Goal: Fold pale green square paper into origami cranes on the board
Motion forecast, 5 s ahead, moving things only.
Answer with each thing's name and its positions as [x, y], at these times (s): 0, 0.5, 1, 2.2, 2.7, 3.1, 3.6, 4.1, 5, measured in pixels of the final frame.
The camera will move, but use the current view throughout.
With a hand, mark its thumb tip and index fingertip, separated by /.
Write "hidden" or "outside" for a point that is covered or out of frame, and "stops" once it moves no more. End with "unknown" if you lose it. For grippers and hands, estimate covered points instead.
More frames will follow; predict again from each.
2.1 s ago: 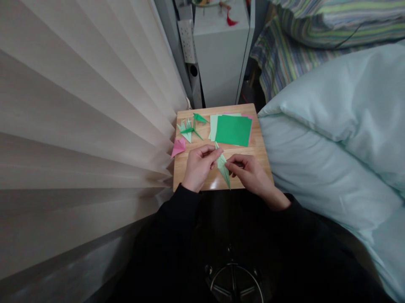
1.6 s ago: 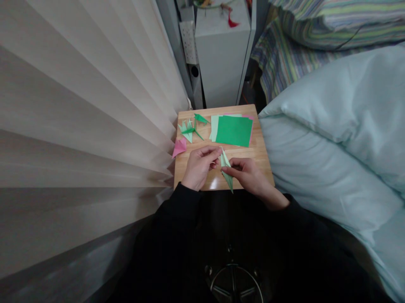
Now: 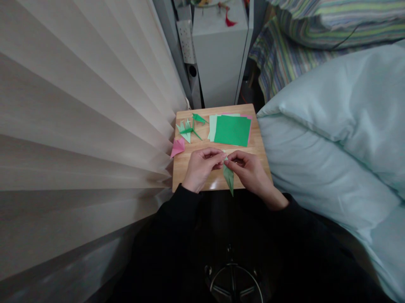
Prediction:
pale green partly folded origami crane: [228, 171] [226, 172] [227, 173] [229, 173] [227, 171] [224, 163] [224, 159] [225, 157] [227, 157]
left hand: [231, 155]/[224, 156] [230, 153]/[225, 156] [232, 154]/[226, 157] [231, 157]/[225, 159] [231, 153]/[225, 157] [223, 147]/[217, 150] [226, 148]/[222, 156] [230, 155]/[220, 154] [227, 156]/[223, 156]
right hand: [223, 161]/[225, 166] [223, 161]/[224, 164] [222, 161]/[224, 165] [222, 163]/[226, 166] [222, 165]/[223, 168] [220, 165]/[222, 167] [220, 167]/[224, 163] [225, 156]/[232, 160] [227, 155]/[233, 156]

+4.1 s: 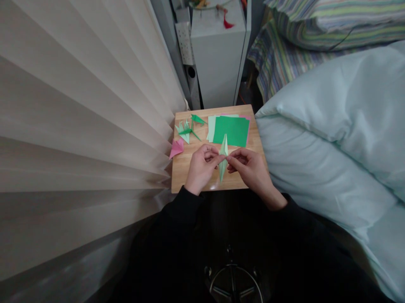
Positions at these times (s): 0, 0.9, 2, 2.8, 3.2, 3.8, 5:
pale green partly folded origami crane: [223, 157] [225, 158] [225, 156] [226, 156] [224, 156] [223, 153] [233, 155]
left hand: [228, 156]/[218, 154] [225, 156]/[222, 157] [228, 155]/[225, 164] [226, 149]/[225, 157] [226, 149]/[223, 159] [221, 146]/[220, 154] [239, 165]/[231, 163]
right hand: [223, 157]/[230, 160] [225, 156]/[231, 157] [232, 159]/[229, 164] [232, 159]/[223, 157] [230, 160]/[224, 164] [226, 157]/[233, 150] [231, 151]/[241, 152]

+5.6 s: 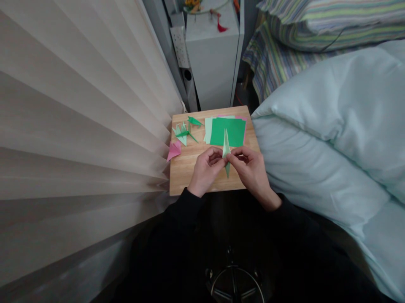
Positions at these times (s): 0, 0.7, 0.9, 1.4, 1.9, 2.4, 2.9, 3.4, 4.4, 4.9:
pale green partly folded origami crane: [227, 154] [227, 157] [227, 158] [232, 152] [229, 150] [226, 154] [224, 166] [223, 171] stops
left hand: [234, 159]/[224, 157] [230, 160]/[226, 160] [227, 158]/[224, 163] [234, 161]/[224, 162] [230, 156]/[227, 156] [228, 157]/[224, 155] [231, 157]/[226, 161] [231, 162]/[226, 165] [236, 164]/[230, 164] [234, 164]/[228, 162]
right hand: [227, 155]/[229, 160] [226, 157]/[230, 158] [226, 157]/[230, 162] [232, 150]/[236, 153] [231, 152]/[235, 155] [226, 154]/[235, 150] [221, 165]/[228, 157] [224, 161]/[233, 162] [231, 152]/[234, 158] [224, 157]/[231, 160]

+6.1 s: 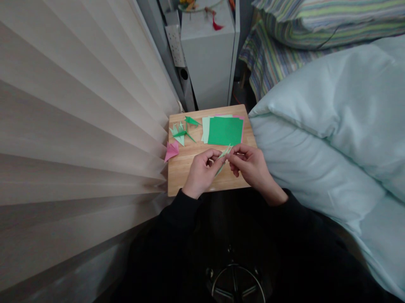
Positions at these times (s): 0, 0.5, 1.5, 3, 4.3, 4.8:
left hand: [229, 158]/[226, 161] [222, 161]/[223, 163] [226, 162]/[225, 163] [216, 163]/[222, 156] [226, 165]/[222, 155] [224, 157]/[220, 160]
right hand: [223, 153]/[231, 158] [225, 160]/[226, 156] [231, 149]/[236, 147] [223, 162]/[220, 159] [224, 164]/[227, 159] [222, 161]/[227, 163]

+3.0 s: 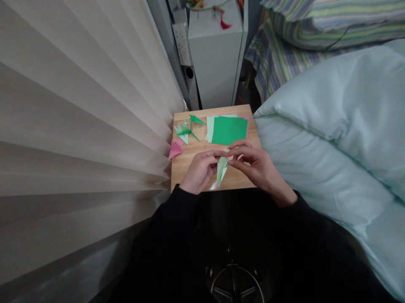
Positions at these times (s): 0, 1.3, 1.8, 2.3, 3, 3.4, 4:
pale green partly folded origami crane: [223, 165] [228, 162] [227, 163] [227, 156] [229, 157] [224, 157] [226, 164]
left hand: [221, 162]/[227, 155] [232, 164]/[228, 154] [230, 156]/[226, 159] [230, 157]/[226, 155] [233, 164]/[230, 161] [230, 158]/[229, 157] [234, 165]/[231, 164]
right hand: [228, 161]/[225, 158] [230, 163]/[232, 158] [228, 160]/[233, 162] [228, 153]/[232, 157] [231, 160]/[235, 166] [230, 156]/[231, 161] [225, 159]/[231, 161]

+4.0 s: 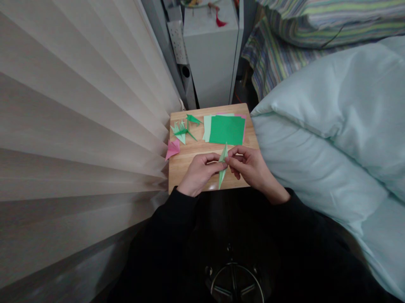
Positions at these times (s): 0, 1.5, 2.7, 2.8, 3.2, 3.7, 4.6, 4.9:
pale green partly folded origami crane: [223, 164] [225, 161] [238, 150] [229, 155] [224, 148] [226, 151] [228, 161] [225, 157]
left hand: [231, 165]/[229, 164] [231, 160]/[223, 155] [221, 146]/[222, 155] [220, 146]/[225, 155] [229, 155]/[225, 153] [229, 155]/[224, 149] [229, 156]/[226, 153] [228, 155]/[223, 148]
right hand: [222, 159]/[228, 161] [225, 154]/[233, 157] [232, 151]/[235, 155] [231, 155]/[227, 159] [226, 155]/[229, 148] [227, 155]/[230, 150] [231, 154]/[230, 155] [225, 157]/[229, 149]

